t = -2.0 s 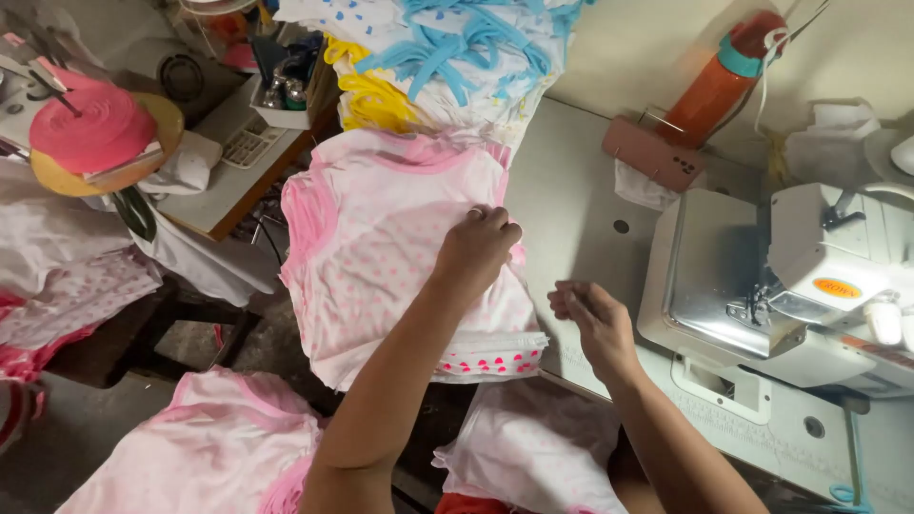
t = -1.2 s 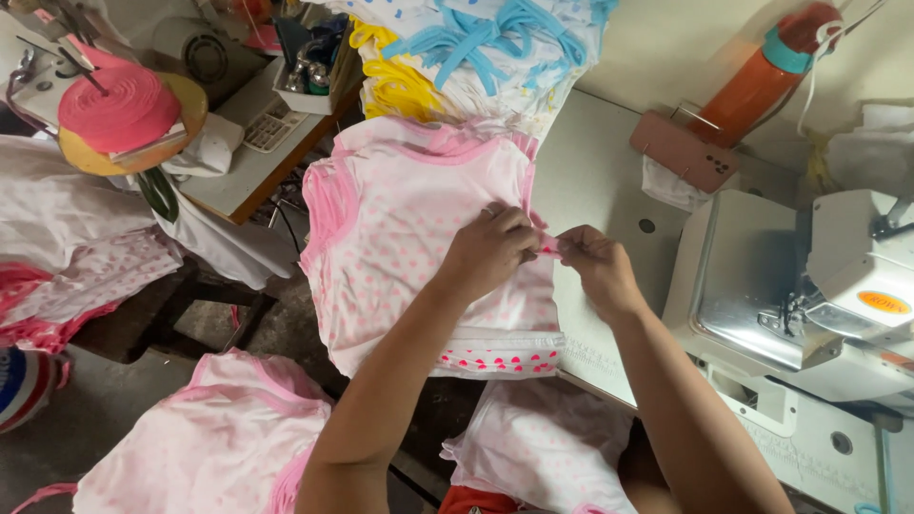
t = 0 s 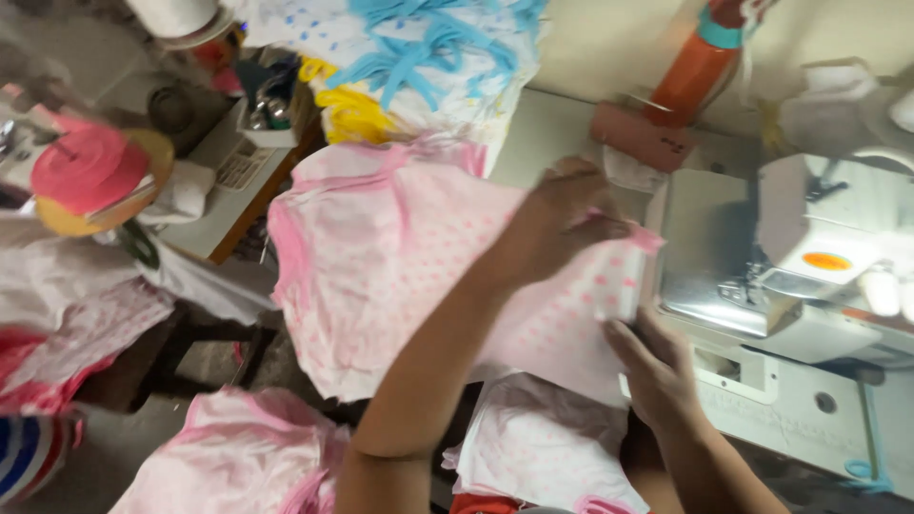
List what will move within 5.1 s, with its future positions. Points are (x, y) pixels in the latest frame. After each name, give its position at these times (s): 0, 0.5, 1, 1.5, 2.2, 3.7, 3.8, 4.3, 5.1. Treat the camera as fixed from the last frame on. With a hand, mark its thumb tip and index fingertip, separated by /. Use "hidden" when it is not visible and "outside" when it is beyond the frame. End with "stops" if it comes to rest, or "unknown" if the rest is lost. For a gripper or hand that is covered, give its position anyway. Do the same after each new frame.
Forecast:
white sleeveless top with pink dots and trim: (536, 293) (619, 351) (646, 371) (653, 334) (648, 304) (643, 299) (645, 298) (654, 302) (646, 306)
left hand: (636, 226)/(611, 223) (723, 311)/(709, 306) (736, 323)/(741, 322) (724, 281)/(723, 276) (700, 239)/(726, 212) (728, 380)/(724, 380) (719, 389)/(715, 389) (681, 398)/(709, 408) (697, 409)/(719, 416)
right hand: (611, 324)/(600, 318) (679, 373)/(674, 370) (707, 402)/(696, 404) (718, 366)/(711, 376) (705, 368)/(695, 358) (724, 365)/(727, 356) (725, 379)/(727, 386) (806, 389)/(802, 383) (715, 399)/(711, 406)

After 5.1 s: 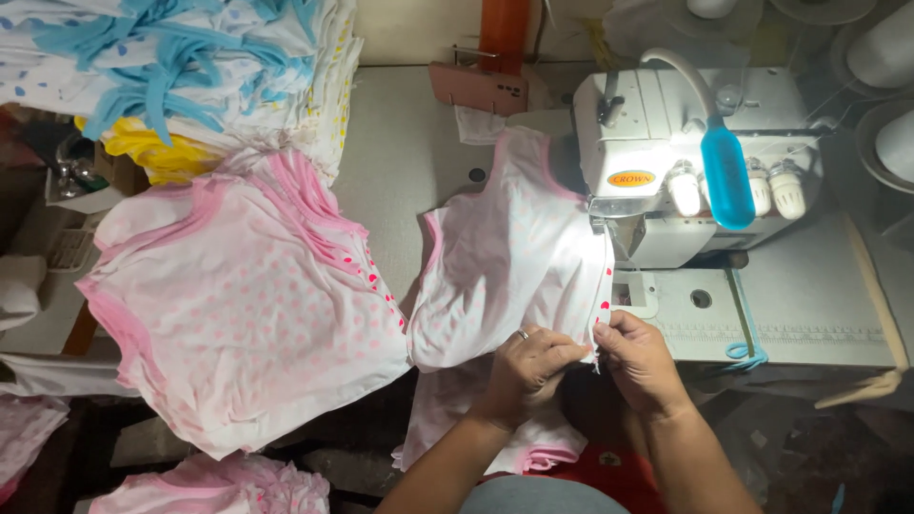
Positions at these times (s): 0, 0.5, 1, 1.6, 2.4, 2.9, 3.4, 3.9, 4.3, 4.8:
white sleeveless top with pink dots and trim: (511, 260) (517, 262) (511, 260) (520, 186) (508, 327) (537, 319) (512, 319) (534, 318) (521, 298) (581, 316)
left hand: (570, 347)/(587, 349) (590, 358)/(604, 362) (584, 287)/(590, 263) (522, 161)/(523, 145) (482, 260)/(490, 265) (531, 309)/(509, 248) (554, 244)/(574, 223) (571, 223)/(581, 207) (567, 178)/(564, 153) (554, 273)/(564, 247)
right hand: (598, 327)/(598, 334) (614, 374)/(626, 329) (607, 379)/(605, 365) (609, 262)/(605, 247) (615, 299)/(587, 292) (580, 309)/(578, 310) (575, 333)/(595, 296) (608, 321)/(608, 303) (580, 286)/(581, 262) (667, 294)/(669, 289)

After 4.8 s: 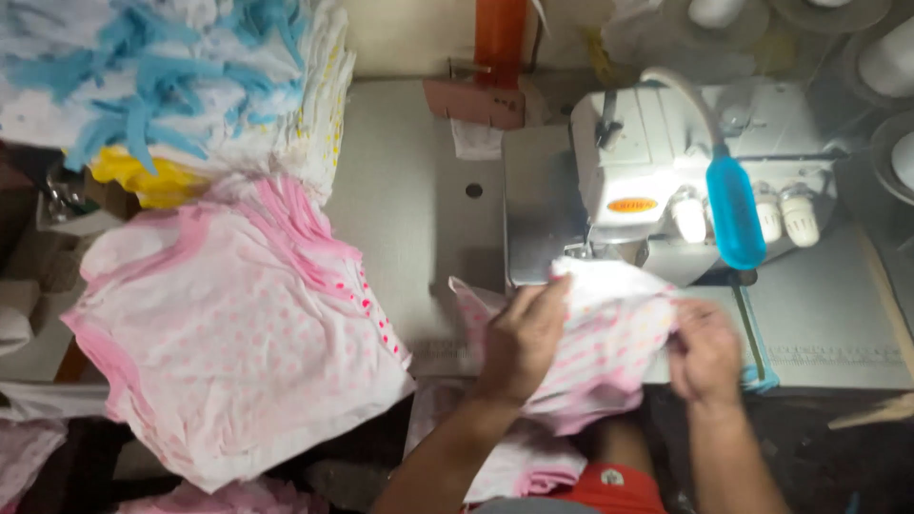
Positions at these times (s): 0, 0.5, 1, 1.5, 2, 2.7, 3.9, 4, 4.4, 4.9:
white sleeveless top with pink dots and trim: (586, 340) (531, 420) (504, 442) stops
white sleeveless top with pink dots and trim: (236, 336) (236, 336) (236, 336) (237, 349) (229, 356) (233, 366) (488, 338) (498, 329) stops
left hand: (554, 307)/(563, 281) (428, 397)/(440, 360) (384, 494)/(398, 502) (304, 310)/(325, 295) (292, 331)/(287, 327) (271, 298)/(264, 297) (590, 279)/(568, 267) (581, 272)/(569, 259) (572, 276)/(563, 272) (578, 270)/(571, 264)
right hand: (674, 321)/(676, 316) (645, 432)/(635, 409) (641, 417)/(641, 383) (701, 279)/(706, 270) (462, 340)/(458, 330) (323, 264)/(318, 257) (604, 356)/(610, 337) (584, 337)/(589, 317) (563, 323)/(557, 328) (567, 324)/(562, 329)

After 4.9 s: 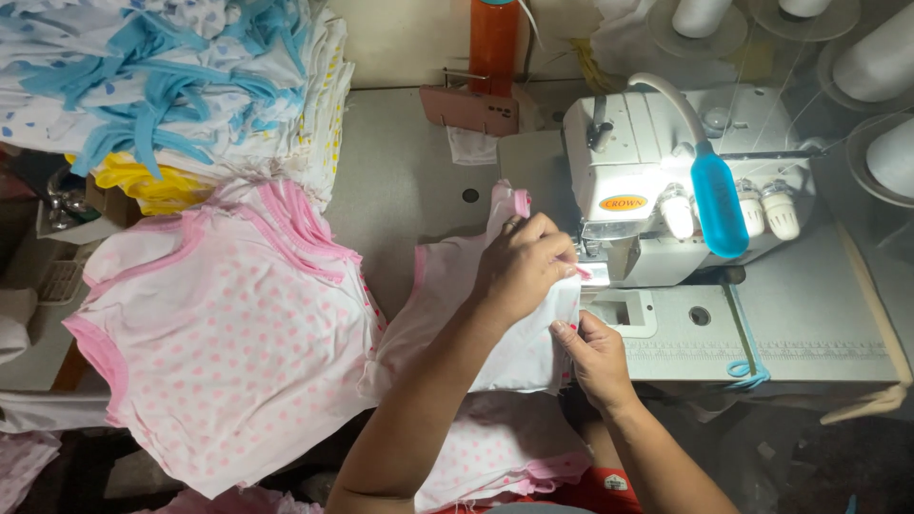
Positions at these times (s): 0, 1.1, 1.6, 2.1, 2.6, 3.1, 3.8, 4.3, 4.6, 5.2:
white sleeveless top with pink dots and trim: (493, 321) (513, 301) (517, 293) (520, 286) (516, 287) (520, 296) (499, 269) (504, 284) (507, 283) (509, 291)
left hand: (573, 268)/(566, 262) (567, 231)/(550, 237) (556, 210)/(554, 180) (550, 222)/(557, 188) (545, 217)/(553, 173) (570, 227)/(560, 220) (544, 299)/(543, 294) (575, 385)/(568, 375) (571, 404)/(570, 400) (574, 403)/(585, 404)
right hand: (562, 322)/(557, 327) (590, 320)/(582, 321) (571, 344)/(569, 355) (567, 342)/(566, 354) (573, 341)/(573, 356) (579, 338)/(579, 347) (708, 288)/(717, 290) (591, 355)/(583, 357) (587, 372)/(590, 370) (598, 411)/(610, 363)

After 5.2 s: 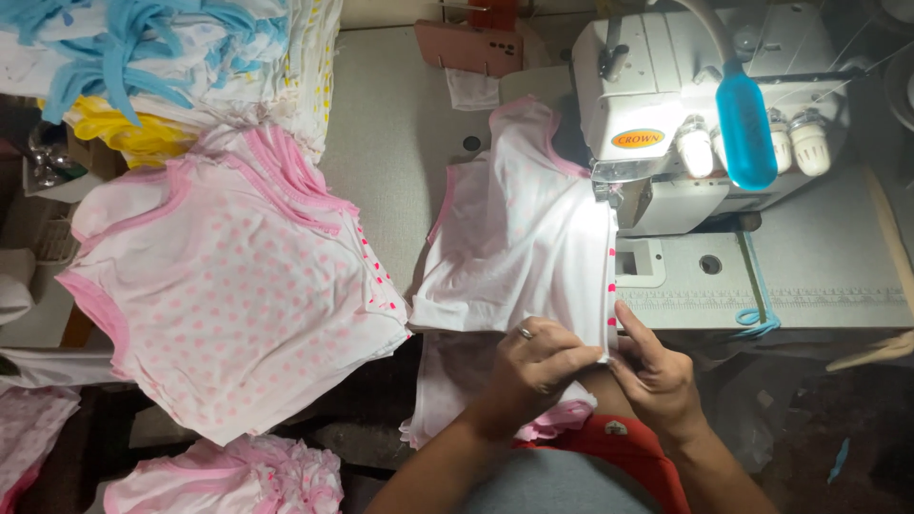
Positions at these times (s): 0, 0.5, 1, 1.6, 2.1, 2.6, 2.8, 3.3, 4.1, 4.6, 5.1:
white sleeveless top with pink dots and trim: (517, 240) (518, 231) (523, 159) (453, 127) (507, 275) (547, 288) (542, 292) (523, 251) (553, 382) (491, 392) (496, 392)
left hand: (586, 347)/(597, 348) (587, 276)/(594, 250) (549, 139)/(550, 131) (393, 116)/(376, 93) (553, 205)/(571, 192) (571, 199)/(581, 177) (571, 195)/(582, 175) (541, 119)/(556, 90) (497, 355)/(510, 303) (409, 420)/(427, 415) (321, 230)/(323, 217)
right hand: (607, 357)/(621, 310) (602, 351)/(602, 335) (610, 231)/(604, 220) (625, 280)/(620, 265) (568, 268)/(558, 263) (621, 303)/(620, 285) (614, 300)/(613, 283) (558, 245)/(556, 216) (651, 388)/(633, 346) (521, 449)/(514, 443) (401, 330)/(392, 321)

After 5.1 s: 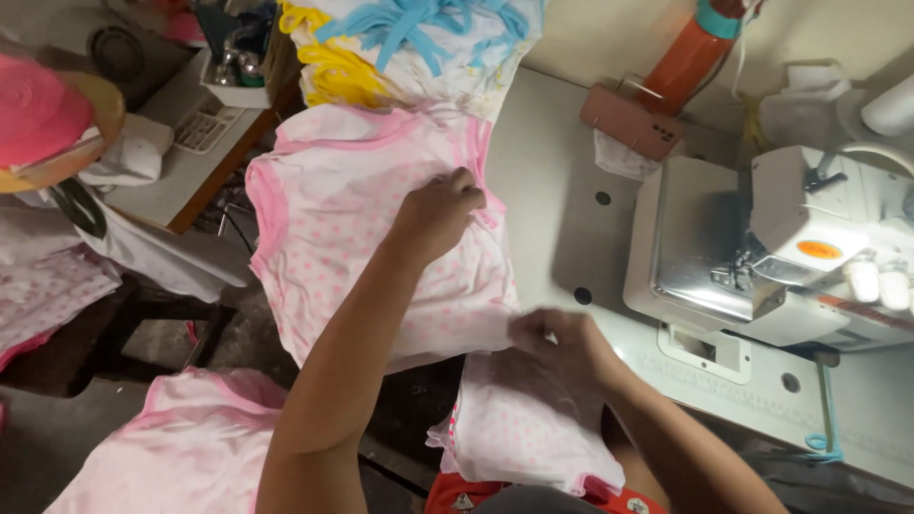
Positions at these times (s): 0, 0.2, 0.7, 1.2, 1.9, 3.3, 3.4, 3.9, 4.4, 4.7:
white sleeveless top with pink dots and trim: (383, 243) (381, 247) (380, 248) (386, 244) (401, 236) (666, 328) (668, 334) (667, 323) (663, 303) (666, 292)
left hand: (467, 220)/(474, 210) (470, 215)/(471, 211) (437, 233)/(436, 228) (444, 232)/(444, 227) (482, 191)/(475, 192) (725, 291)/(722, 288) (725, 296)/(727, 296) (716, 283)/(705, 280) (707, 245)/(717, 186) (701, 228)/(733, 183)
right hand: (520, 337)/(512, 325) (500, 257)/(492, 248) (468, 215)/(473, 196) (474, 203)/(477, 189) (490, 248)/(499, 213) (683, 370)/(675, 383) (684, 383)/(672, 388) (704, 374)/(685, 373) (677, 365)/(662, 355) (673, 370)/(660, 354)

